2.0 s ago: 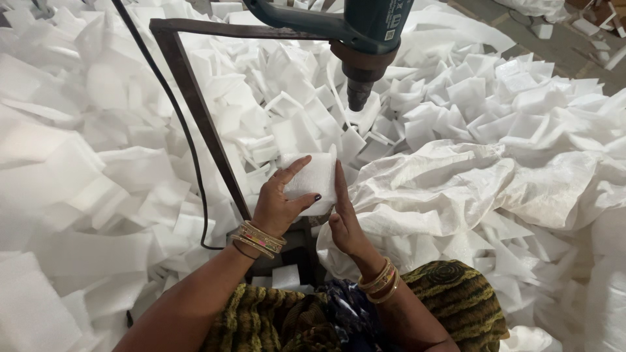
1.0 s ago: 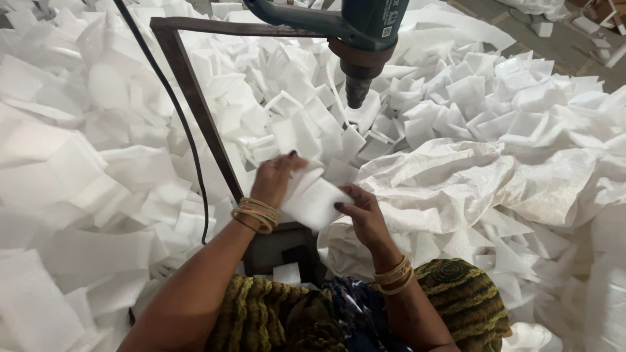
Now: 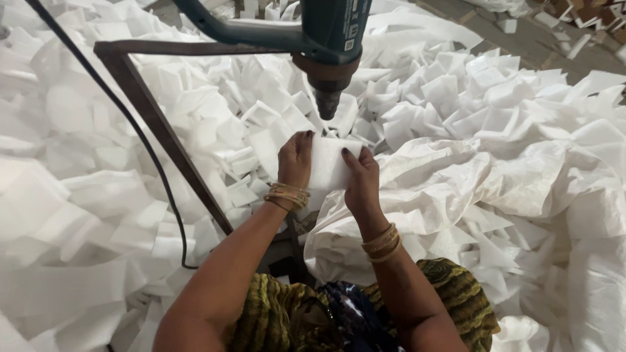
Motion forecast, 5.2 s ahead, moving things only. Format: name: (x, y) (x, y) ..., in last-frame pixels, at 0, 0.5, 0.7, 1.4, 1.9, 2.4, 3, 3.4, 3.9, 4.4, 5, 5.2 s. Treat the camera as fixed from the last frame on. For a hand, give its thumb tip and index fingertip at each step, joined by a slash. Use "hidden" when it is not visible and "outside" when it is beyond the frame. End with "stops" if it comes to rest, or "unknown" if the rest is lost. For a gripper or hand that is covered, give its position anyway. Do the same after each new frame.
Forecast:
white foam corner piece: (333, 163) (316, 191) (315, 193) (319, 195) (327, 202) (340, 200) (390, 210) (413, 210) (435, 196) (453, 195) (460, 204) (460, 204)
left hand: (309, 135)/(314, 138) (292, 162)/(294, 163) (293, 166)/(294, 165) (299, 172)/(308, 176) (306, 175)/(315, 185) (310, 180)/(319, 189) (282, 250)/(275, 246) (295, 287)/(275, 259) (297, 275)/(281, 264) (313, 241)/(332, 256) (319, 259)/(310, 271) (314, 265)/(305, 274)
right hand: (346, 151)/(344, 145) (331, 181)/(332, 175) (331, 182)/(331, 176) (334, 184)/(332, 178) (339, 192)/(337, 189) (361, 182)/(357, 190) (401, 196)/(398, 197) (427, 198)/(423, 201) (458, 194)/(452, 195) (475, 195)/(470, 196) (485, 207)/(481, 206) (485, 209)/(482, 208)

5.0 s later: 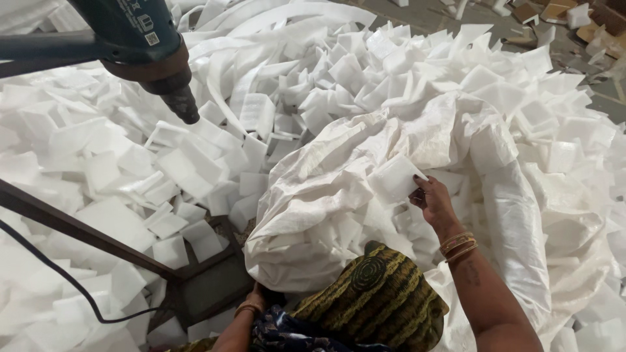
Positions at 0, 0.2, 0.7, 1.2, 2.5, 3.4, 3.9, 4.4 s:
white foam corner piece: (396, 179) (397, 179) (397, 183) (380, 179) hidden hidden hidden hidden
left hand: (268, 267)/(264, 281) (266, 273)/(261, 285) (252, 298)/(242, 308) (254, 310)/(245, 318) (227, 307)/(219, 298) outside outside outside/(5, 344)
right hand: (417, 177)/(415, 177) (418, 179)/(416, 179) (418, 184)/(418, 182) (400, 178)/(396, 173) (385, 283)/(371, 263) (360, 198)/(359, 184) (357, 241)/(361, 238) (349, 239)/(353, 234)

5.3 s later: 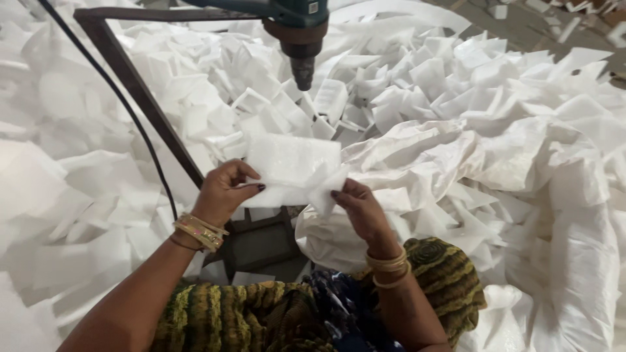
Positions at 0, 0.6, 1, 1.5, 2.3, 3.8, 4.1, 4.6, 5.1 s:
white folded foam piece: (284, 171) (237, 191) (271, 193) (291, 191) (297, 189) (280, 184) (274, 170) (294, 182) (320, 141)
white foam triangle: (328, 188) (298, 212) (313, 185) (315, 180) (319, 177) (301, 170) hidden hidden hidden
left hand: (262, 186)/(258, 180) (242, 193)/(242, 171) (271, 198)/(269, 166) (292, 199)/(287, 163) (298, 198)/(291, 162) (286, 194)/(275, 154) (268, 175)/(251, 137) (257, 142)/(270, 144) (288, 109)/(298, 119)
right hand: (333, 192)/(325, 183) (309, 210)/(302, 205) (326, 192)/(310, 175) (319, 187)/(317, 175) (327, 182)/(319, 160) (319, 187)/(304, 153) (325, 185)/(312, 170) (315, 182)/(309, 170) (329, 134)/(333, 126)

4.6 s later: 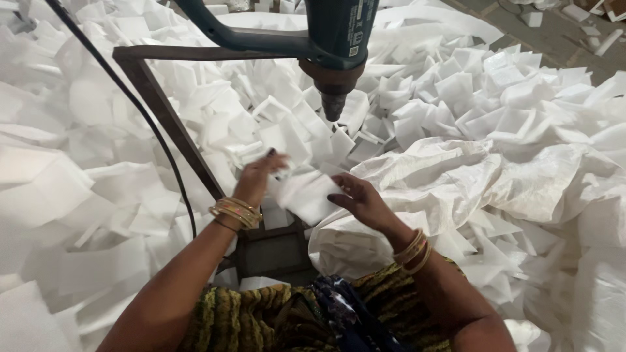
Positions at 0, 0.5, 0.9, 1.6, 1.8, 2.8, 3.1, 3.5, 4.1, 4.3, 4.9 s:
white folded foam piece: (308, 196) (337, 153) (335, 165) (316, 196) (316, 196) (310, 189) (314, 200) (340, 209) hidden hidden hidden
left hand: (273, 152)/(286, 154) (307, 118)/(316, 129) (313, 129)/(321, 140) (296, 163)/(300, 156) (293, 163)/(298, 157) (289, 184)/(299, 174) (293, 187)/(301, 181) (288, 189)/(287, 178) (274, 206)/(260, 198) (273, 212)/(253, 203) (268, 211)/(257, 207)
right hand: (331, 197)/(325, 183) (348, 148)/(352, 139) (337, 159)/(342, 145) (321, 187)/(323, 176) (328, 181)/(326, 175) (333, 230)/(324, 216) (345, 193)/(346, 167) (363, 181)/(362, 181) (485, 165)/(479, 163) (488, 242)/(488, 243) (443, 252)/(449, 249)

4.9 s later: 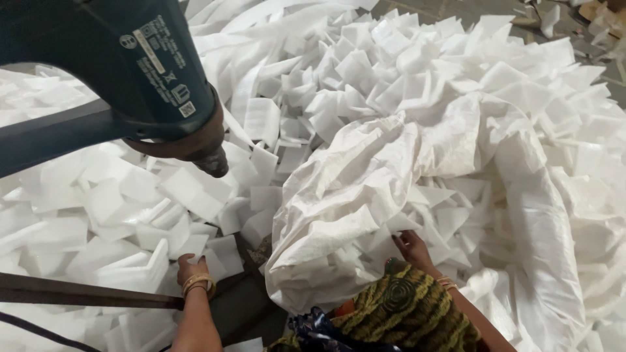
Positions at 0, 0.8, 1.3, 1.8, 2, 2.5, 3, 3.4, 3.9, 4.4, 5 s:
white folded foam piece: (217, 258) (184, 285) (201, 266) (222, 273) (223, 269) (225, 272) (225, 273) (215, 235) (213, 213) (199, 268) (186, 247)
white foam triangle: hidden hidden (240, 247) (250, 247) (250, 246) (251, 247) (248, 247) (237, 211) (235, 187) (222, 244) hidden
left hand: (204, 255)/(190, 254) (187, 255)/(192, 240) (188, 284)/(174, 228) (227, 289)/(214, 240) (225, 288)/(211, 237) (226, 285)/(215, 232) (227, 285)/(215, 234) (202, 244)/(195, 196) (204, 216)/(189, 168) (206, 276)/(184, 224) (165, 268)/(130, 218)
right hand: (394, 237)/(399, 230) (384, 200)/(390, 207) (261, 261)/(248, 242) (261, 267)/(260, 245) (263, 256)/(257, 232) (262, 259)/(252, 227) (260, 258)/(248, 224) (278, 197)/(236, 198) (271, 186)/(227, 165) (230, 291)/(221, 218) (239, 266)/(225, 242)

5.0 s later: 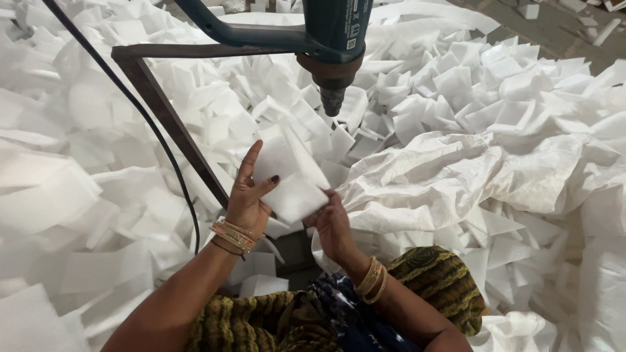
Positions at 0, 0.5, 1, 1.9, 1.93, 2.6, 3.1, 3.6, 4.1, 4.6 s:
white folded foam piece: (291, 176) (318, 189) (340, 155) (321, 185) (321, 186) (313, 190) (322, 199) (369, 185) hidden hidden
white folded foam piece: hidden hidden hidden hidden hidden hidden hidden hidden (267, 227) (290, 222)
left hand: (279, 182)/(263, 142) (281, 156)/(295, 159) (306, 127)/(319, 127) (289, 158)/(306, 158) (289, 158)/(305, 157) (295, 173)/(302, 162) (308, 181)/(314, 162) (295, 193)/(291, 190) (265, 232)/(265, 229) (281, 213)/(282, 212)
right hand: (325, 204)/(314, 186) (339, 192)/(335, 177) (357, 146)/(352, 137) (332, 174)/(330, 163) (332, 175)/(330, 164) (333, 220)/(330, 195) (344, 176)/(344, 164) (382, 163)/(377, 162) (490, 151)/(485, 149) (447, 265)/(452, 260)

